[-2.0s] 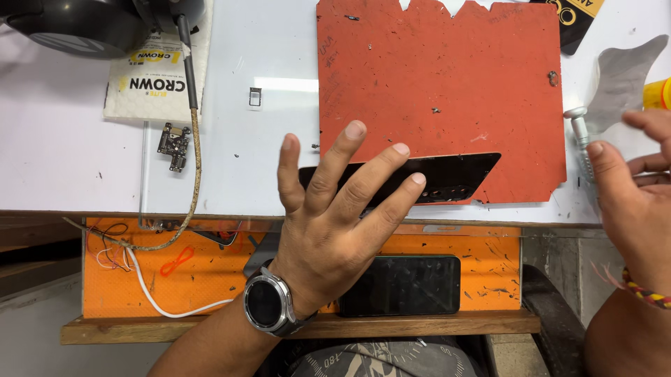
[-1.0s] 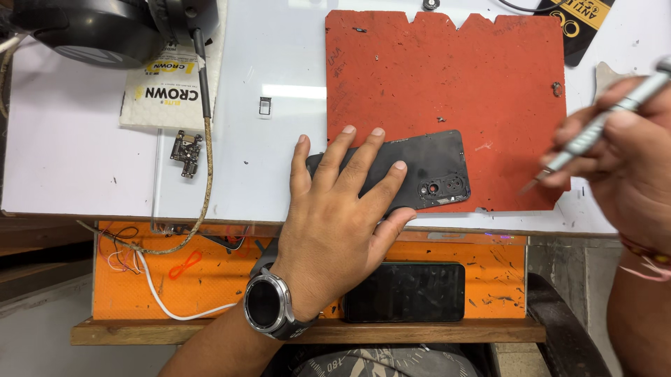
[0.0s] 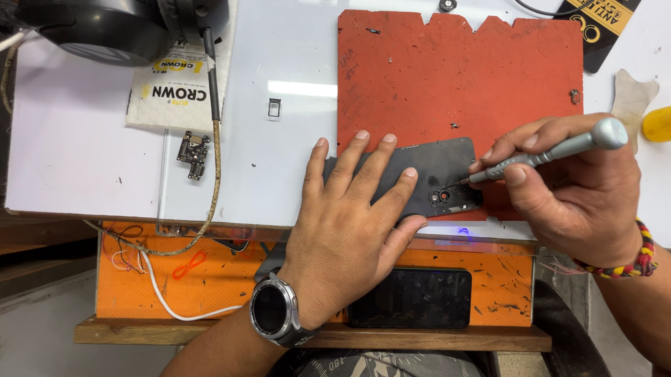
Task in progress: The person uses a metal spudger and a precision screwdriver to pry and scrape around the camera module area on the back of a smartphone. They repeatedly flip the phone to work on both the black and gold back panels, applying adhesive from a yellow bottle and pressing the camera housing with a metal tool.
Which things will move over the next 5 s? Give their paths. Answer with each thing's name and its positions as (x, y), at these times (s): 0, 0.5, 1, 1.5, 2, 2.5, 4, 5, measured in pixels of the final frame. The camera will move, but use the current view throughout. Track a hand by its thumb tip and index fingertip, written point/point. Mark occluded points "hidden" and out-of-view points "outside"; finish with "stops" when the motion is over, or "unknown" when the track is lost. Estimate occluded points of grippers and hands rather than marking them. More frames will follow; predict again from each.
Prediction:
silver precision screwdriver: (537, 158) (515, 92) (515, 111) (493, 111) (498, 116) (489, 116) (496, 131) (496, 131)
left hand: (424, 229)/(409, 179) (426, 228)/(413, 182) (426, 229)/(417, 186) (421, 227)/(419, 193) (418, 226)/(419, 185) (422, 229)/(426, 185) (421, 228)/(410, 177) (422, 228)/(413, 176)
right hand: (513, 168)/(532, 143) (503, 123)/(516, 63) (504, 138)/(516, 95) (483, 128)/(488, 101) (488, 135)/(491, 107) (475, 133)/(481, 113) (581, 40)/(576, 57) (568, 119)/(592, 75)

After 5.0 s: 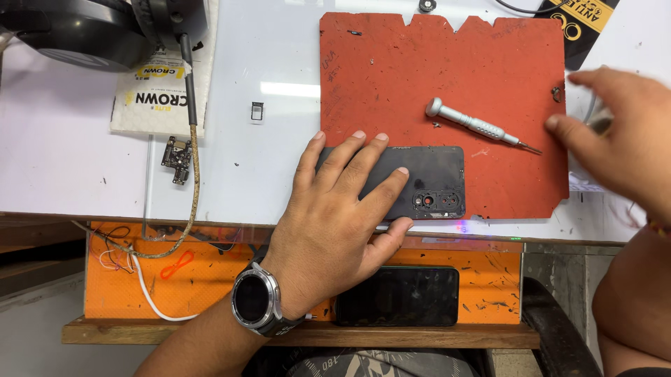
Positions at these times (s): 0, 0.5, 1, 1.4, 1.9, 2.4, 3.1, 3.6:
phone back panel, gold outside and black inside: (390, 183) (388, 182) (421, 207) (393, 199) (378, 198) stops
flat metal spudger: (598, 117) (598, 117) (598, 117) (590, 178) (597, 177) (591, 149) (471, 146) (468, 147)
left hand: (408, 227)/(399, 176) (411, 228)/(402, 185) (414, 217)/(396, 200) (408, 183)/(393, 158) (399, 251)/(387, 178) (404, 245)/(386, 170) (408, 248)/(388, 172) (408, 249)/(393, 175)
right hand: (554, 116)/(576, 73) (541, 211)/(557, 154) (542, 222)/(581, 174) (568, 221)/(586, 192) (603, 193)/(633, 146) (563, 191)/(572, 183) (489, 182)/(492, 167) (485, 181)/(479, 172)

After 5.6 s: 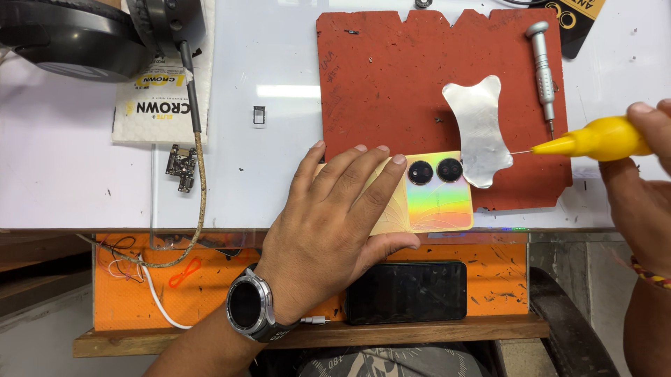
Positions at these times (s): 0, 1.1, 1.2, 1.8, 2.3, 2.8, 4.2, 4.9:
phone back panel, gold outside and black inside: (393, 194) (395, 195) (395, 194) (392, 196) (385, 193) (383, 199) (377, 196) (377, 200)
flat metal spudger: (478, 130) (478, 130) (478, 130) (478, 130) (478, 130) (490, 139) (506, 139) (472, 130)
yellow needle-tip bottle: hidden hidden (632, 149) (623, 146) (644, 116) stops
left hand: (416, 251)/(398, 162) (416, 252)/(400, 160) (415, 252)/(400, 163) (416, 255)/(402, 164) (416, 250)/(400, 161) (412, 247)/(409, 171) (409, 242)/(403, 172) (408, 247)/(411, 186)

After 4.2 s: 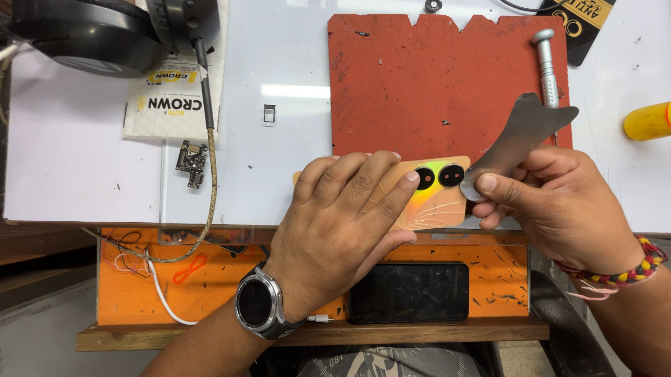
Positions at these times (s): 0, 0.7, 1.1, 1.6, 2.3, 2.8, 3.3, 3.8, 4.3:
phone back panel, gold outside and black inside: (383, 197) (383, 201) (386, 204) (392, 207) (384, 186) (385, 171) (346, 149) (339, 131) (359, 135)
flat metal spudger: (516, 141) (482, 132) (466, 137) (446, 157) (460, 113) (486, 78) (472, 107) (460, 123) (454, 183)
left hand: (413, 244)/(410, 173) (413, 248)/(417, 187) (408, 249)/(419, 193) (408, 254)/(424, 201) (400, 230)/(384, 164) (407, 223)/(432, 213) (400, 214)/(409, 195) (397, 203)/(412, 186) (403, 214)/(418, 211)
right hand: (494, 178)/(480, 174) (489, 167)/(476, 168) (486, 168)/(475, 168) (479, 176)/(462, 171) (480, 146)/(463, 139) (484, 125)/(472, 115) (469, 156)/(462, 145) (459, 175)/(457, 166) (469, 189)/(460, 179)

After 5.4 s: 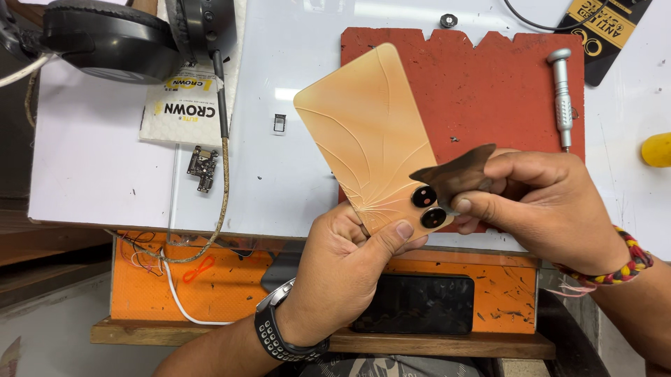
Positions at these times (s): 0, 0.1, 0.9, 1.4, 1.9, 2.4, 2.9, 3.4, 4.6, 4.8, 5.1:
phone back panel, gold outside and black inside: (370, 141) (372, 143) (381, 146) (412, 156) (416, 147) (420, 169) (427, 180) (398, 164) (329, 193) (328, 195) (331, 198)
flat metal spudger: (456, 178) (461, 185) (455, 227) (430, 256) (420, 208) (405, 249) (397, 269) (382, 230) (401, 236) stops
yellow needle-tip bottle: (657, 150) (657, 150) (657, 150) (657, 150) (657, 150) (657, 150) (657, 150) (657, 150) (528, 221) (501, 234) (505, 239)
left hand: (406, 224)/(420, 215) (407, 227)/(422, 222) (410, 228)/(423, 221) (414, 234)/(428, 230) (377, 190)/(428, 214) (366, 180)/(443, 191) (375, 191)/(449, 207) (355, 177)/(425, 178) (363, 241)/(348, 154) (364, 243)/(350, 155) (364, 247)/(352, 155)
right hand: (467, 203)/(461, 196) (468, 207)/(460, 200) (471, 219)/(459, 202) (463, 227)/(449, 216) (454, 217)/(442, 186) (442, 229)/(431, 211) (433, 239)/(423, 230) (431, 217)/(433, 192) (522, 223)/(542, 176) (497, 233)/(496, 195) (503, 238)/(503, 202)

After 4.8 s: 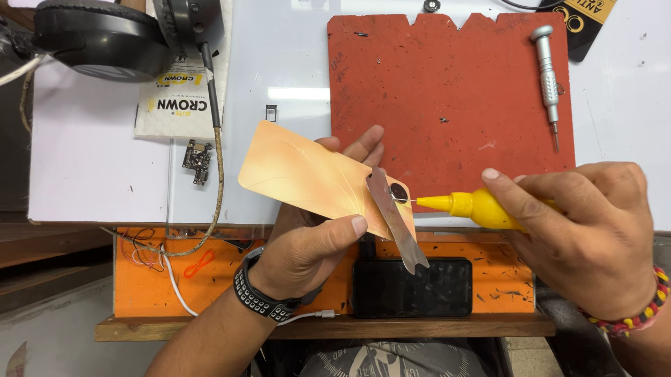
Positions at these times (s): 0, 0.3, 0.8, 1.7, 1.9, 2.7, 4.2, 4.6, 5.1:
phone back panel, gold outside and black inside: (323, 181) (326, 184) (325, 182) (337, 194) (339, 199) (342, 202) (340, 204) stops
silver precision screwdriver: (548, 85) (548, 85) (548, 85) (548, 85) (548, 85) (548, 85) (494, 244) (500, 234) (465, 268)
flat metal spudger: (395, 219) (397, 219) (398, 218) (403, 215) (406, 216) (406, 206) (417, 215) (416, 215) (409, 212)
yellow needle-tip bottle: (493, 207) (497, 212) (514, 203) (651, 126) stops
left hand: (360, 226)/(342, 141) (361, 230)/(344, 141) (363, 227)/(345, 139) (379, 212)/(338, 131) (386, 218)/(340, 136) (378, 219)/(362, 149) (387, 221)/(355, 157) (390, 226)/(359, 164) (391, 225)/(360, 163)
right hand: (492, 213)/(488, 174) (498, 217)/(495, 180) (521, 214)/(524, 170) (565, 210)/(609, 167) (449, 286)/(467, 223) (418, 238)/(418, 222) (468, 241)/(485, 236) (475, 235)/(483, 230) (452, 257)/(450, 238)

